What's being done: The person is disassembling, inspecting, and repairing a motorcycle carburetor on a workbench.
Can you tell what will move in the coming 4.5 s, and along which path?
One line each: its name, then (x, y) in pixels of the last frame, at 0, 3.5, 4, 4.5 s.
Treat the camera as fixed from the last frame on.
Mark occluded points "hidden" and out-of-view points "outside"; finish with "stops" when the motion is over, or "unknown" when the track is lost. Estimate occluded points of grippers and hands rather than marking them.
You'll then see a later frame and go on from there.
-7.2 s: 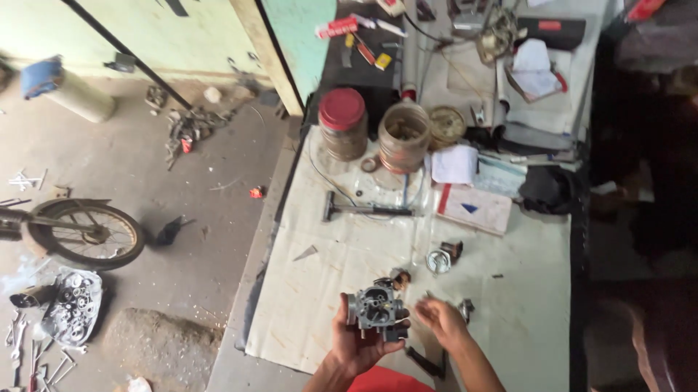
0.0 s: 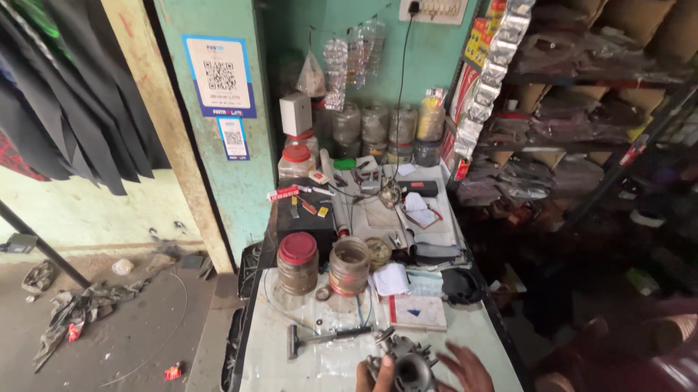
grey metal carburetor body: (406, 368) hidden hidden outside
small hammer with dark handle: (322, 339) (322, 339) (322, 339) (318, 324)

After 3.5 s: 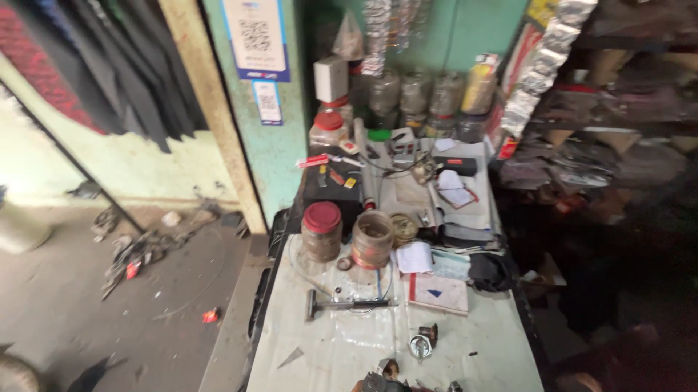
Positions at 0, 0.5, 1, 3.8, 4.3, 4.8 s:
grey metal carburetor body: hidden hidden outside (281, 339) (235, 324) (232, 316)

